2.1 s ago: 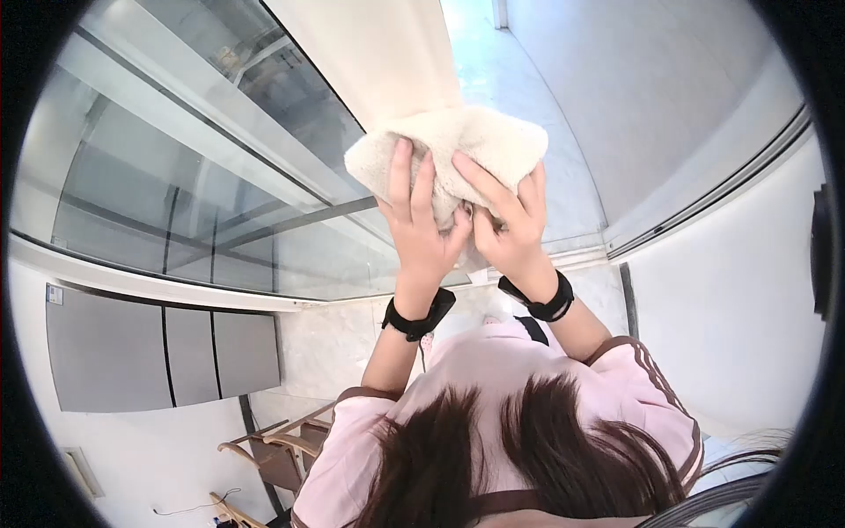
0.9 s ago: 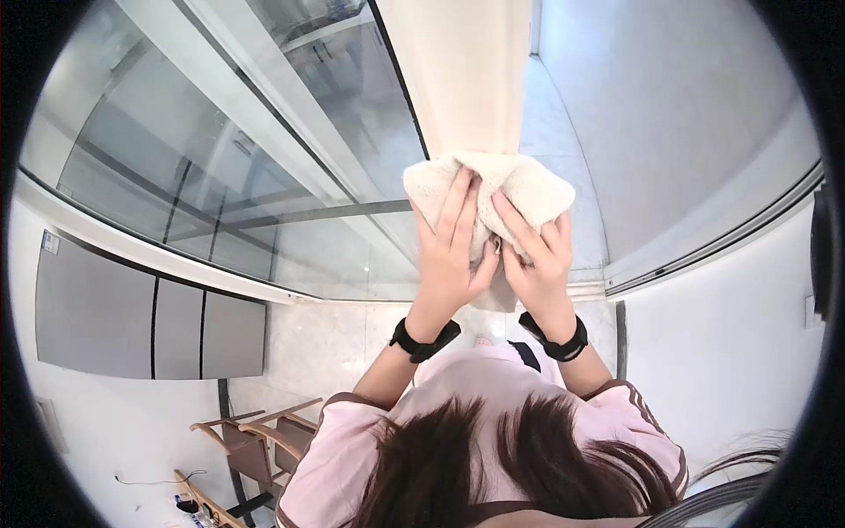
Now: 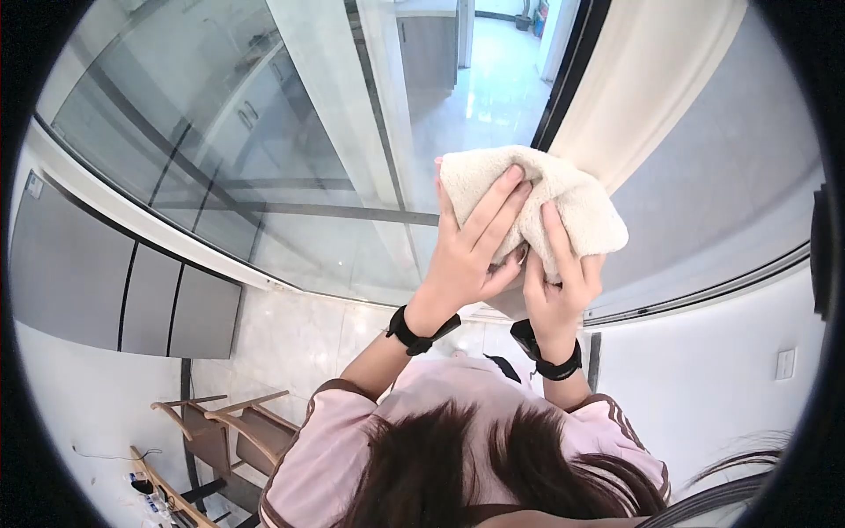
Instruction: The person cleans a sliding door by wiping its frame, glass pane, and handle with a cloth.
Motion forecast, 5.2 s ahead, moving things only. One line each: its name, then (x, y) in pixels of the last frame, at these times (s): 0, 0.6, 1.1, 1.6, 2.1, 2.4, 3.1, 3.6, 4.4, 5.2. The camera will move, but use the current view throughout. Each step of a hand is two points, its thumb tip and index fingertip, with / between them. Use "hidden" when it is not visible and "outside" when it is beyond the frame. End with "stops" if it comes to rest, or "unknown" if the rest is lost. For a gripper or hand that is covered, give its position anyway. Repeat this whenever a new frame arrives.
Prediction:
cream cleaning cloth: (533, 201) (302, 168) (250, 203) (293, 197) (270, 190) (216, 187) (131, 191) (181, 192) (156, 191) (115, 200)
left hand: (518, 249)/(520, 188) (313, 213)/(274, 164) (262, 236)/(236, 199) (277, 230)/(277, 191) (264, 215)/(252, 183) (216, 210)/(202, 183) (169, 218)/(159, 197) (195, 213)/(184, 187) (172, 202)/(143, 193) (121, 202)/(105, 199)
right hand: (540, 246)/(544, 207) (310, 212)/(280, 172) (250, 234)/(228, 205) (307, 227)/(291, 200) (285, 221)/(261, 195) (231, 213)/(205, 192) (117, 223)/(105, 204) (53, 285)/(62, 293) (65, 315)/(73, 300) (49, 263)/(52, 253)

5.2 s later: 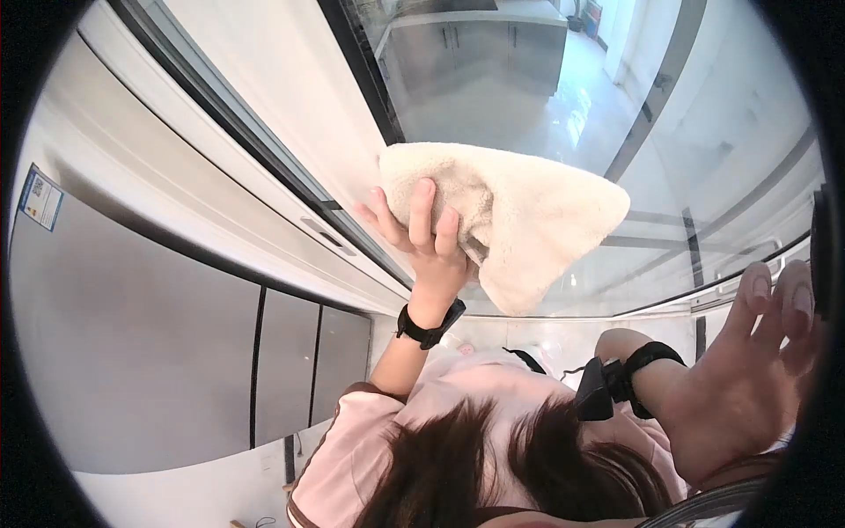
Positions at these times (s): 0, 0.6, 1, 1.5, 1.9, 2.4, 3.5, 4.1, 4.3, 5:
cream cleaning cloth: (499, 211) (490, 225) (495, 227) (499, 223) (513, 221) (602, 217) (645, 205) (478, 201) (428, 218) (383, 232)
left hand: (483, 216)/(456, 202) (466, 224)/(454, 204) (491, 226)/(457, 203) (488, 220)/(470, 203) (511, 222)/(481, 199) (592, 230)/(603, 199) (627, 233)/(646, 214) (476, 227)/(449, 212) (430, 240)/(407, 221) (373, 244)/(337, 205)

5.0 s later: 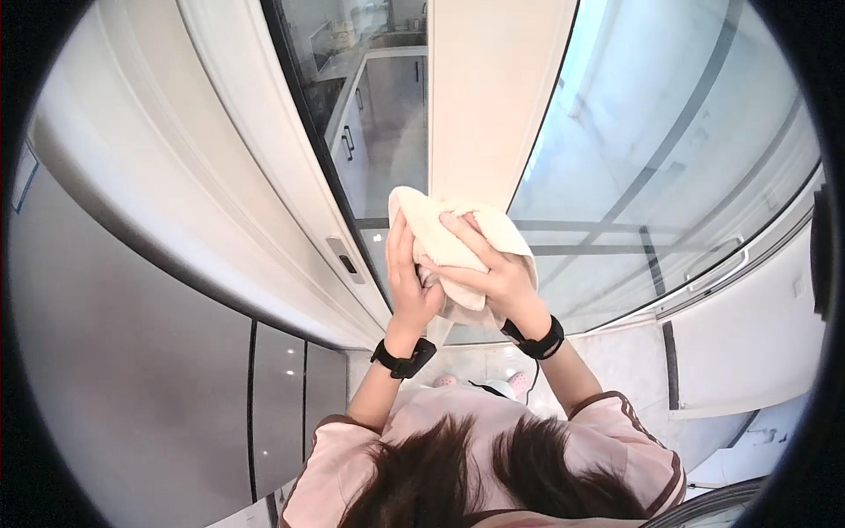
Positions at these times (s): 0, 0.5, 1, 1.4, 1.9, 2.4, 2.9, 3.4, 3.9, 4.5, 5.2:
cream cleaning cloth: (459, 247) (459, 247) (455, 253) (457, 240) (476, 232) (540, 234) (621, 221) (675, 226) (685, 244) (620, 269) (613, 274)
left hand: (434, 262)/(410, 220) (440, 270)/(413, 227) (448, 267)/(415, 236) (472, 256)/(431, 234) (499, 260)/(460, 236) (553, 261)/(539, 232) (635, 245)/(639, 220) (683, 244)/(693, 225) (687, 257)/(705, 239) (597, 289)/(615, 267) (592, 293)/(595, 273)
right hand: (458, 276)/(432, 264) (456, 283)/(430, 268) (455, 289)/(433, 275) (468, 274)/(453, 270) (489, 273)/(485, 257) (547, 265)/(553, 250) (621, 245)/(631, 236) (675, 245)/(683, 235) (689, 255)/(697, 248) (633, 285)/(636, 275) (645, 291)/(647, 283)

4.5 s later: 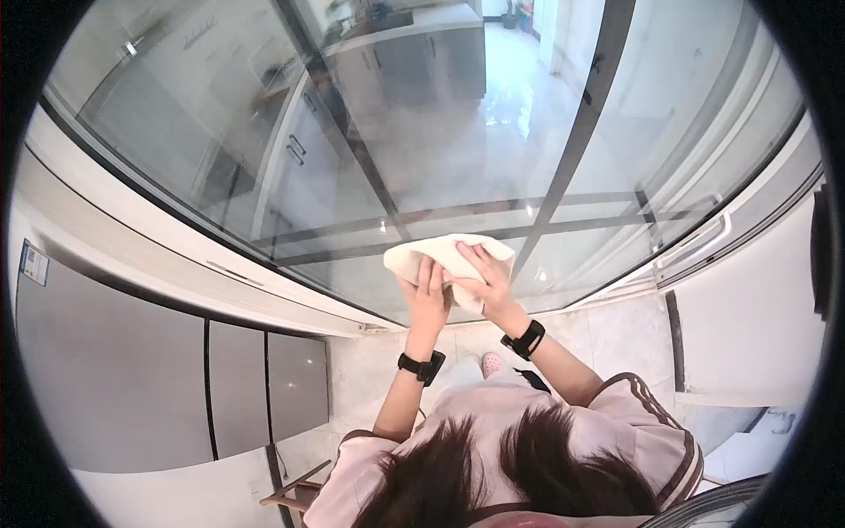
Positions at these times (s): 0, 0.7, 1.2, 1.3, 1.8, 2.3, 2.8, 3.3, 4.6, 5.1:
cream cleaning cloth: (449, 264) (457, 267) (565, 253) (601, 247) (722, 220) (741, 222) (718, 235) (716, 251) (692, 272) (718, 261)
left hand: (447, 283)/(438, 262) (466, 284)/(447, 264) (559, 273)/(559, 254) (591, 272)/(593, 246) (703, 235)/(728, 213) (736, 241)/(756, 224) (717, 258)/(736, 246) (708, 277)/(725, 257) (687, 284)/(681, 265) (705, 279)/(704, 259)
right hand: (460, 284)/(452, 274) (483, 293)/(480, 282) (593, 281)/(593, 269) (626, 274)/(627, 259) (733, 245)/(741, 230) (745, 242)/(757, 230) (720, 261)/(731, 253) (727, 271)/(740, 251) (696, 276)/(699, 266) (726, 265)/(732, 253)

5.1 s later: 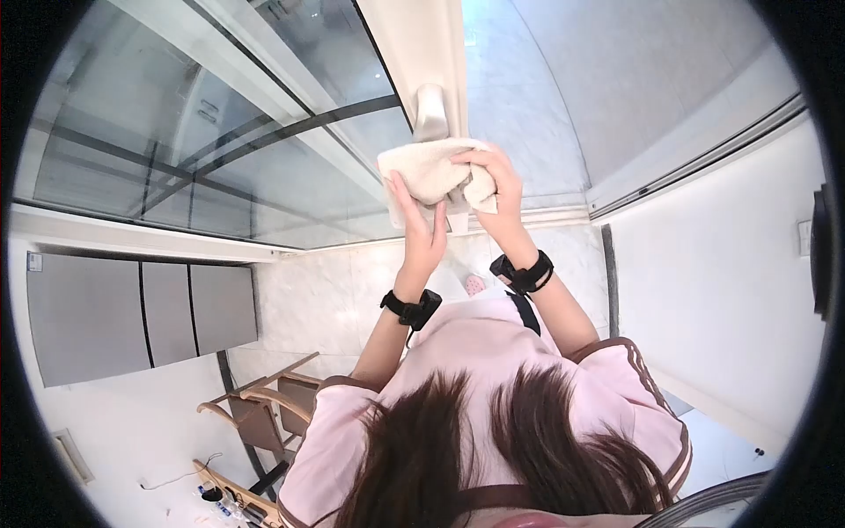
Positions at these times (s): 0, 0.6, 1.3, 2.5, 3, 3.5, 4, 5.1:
cream cleaning cloth: (438, 174) (444, 147) (445, 81) (460, 30) (459, 51) (453, 58) (455, 90) (459, 137)
left hand: (439, 204)/(392, 173) (437, 178)/(406, 145) (460, 119)/(469, 75) (475, 56)/(467, 11) (470, 76)/(471, 38) (462, 95)/(462, 75) (466, 117)/(472, 97) (466, 155)/(466, 134)
right hand: (460, 182)/(460, 159) (470, 158)/(471, 130) (476, 78)/(488, 53) (469, 20)/outside (471, 37)/(447, 15) (480, 46)/(446, 15) (470, 76)/(451, 51) (470, 122)/(456, 106)

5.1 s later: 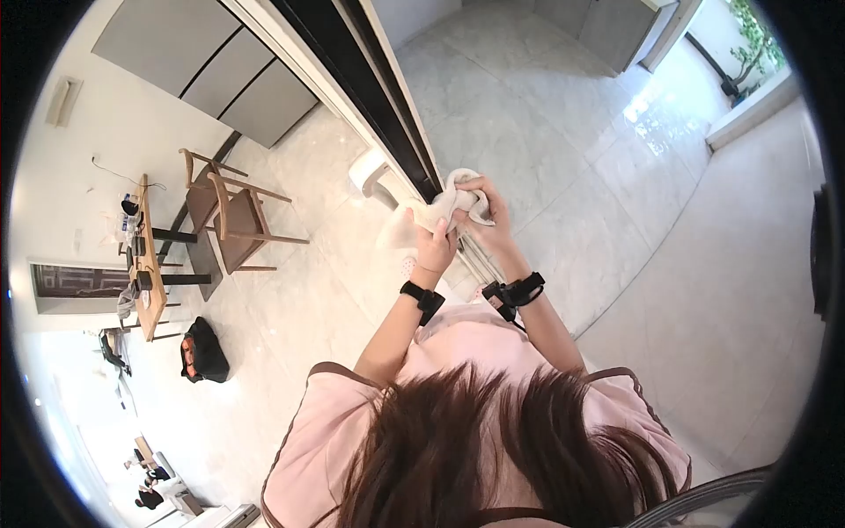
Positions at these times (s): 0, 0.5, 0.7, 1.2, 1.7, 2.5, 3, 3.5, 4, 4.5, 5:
cream cleaning cloth: (438, 211) (433, 209) (425, 204) (380, 187) (330, 130) (267, 75) (252, 43) (244, 18) (254, 34) (258, 32) (269, 36)
left hand: (447, 224)/(443, 215) (444, 222)/(441, 210) (441, 218)/(432, 210) (371, 201)/(373, 150) (359, 156)/(346, 96) (305, 80)/(256, 54) (279, 45)/(244, 31) (259, 25)/(240, 14) (272, 42)/(247, 25) (280, 44)/(257, 27) (288, 49)/(268, 40)
right hand: (453, 212)/(458, 189) (452, 212)/(461, 188) (444, 208)/(458, 183) (347, 199)/(368, 190) (289, 150)/(267, 138) (263, 77)/(247, 61) (244, 48)/(236, 34) (235, 29)/(226, 19) (252, 42)/(243, 32) (252, 35)/(240, 28) (258, 41)/(247, 33)

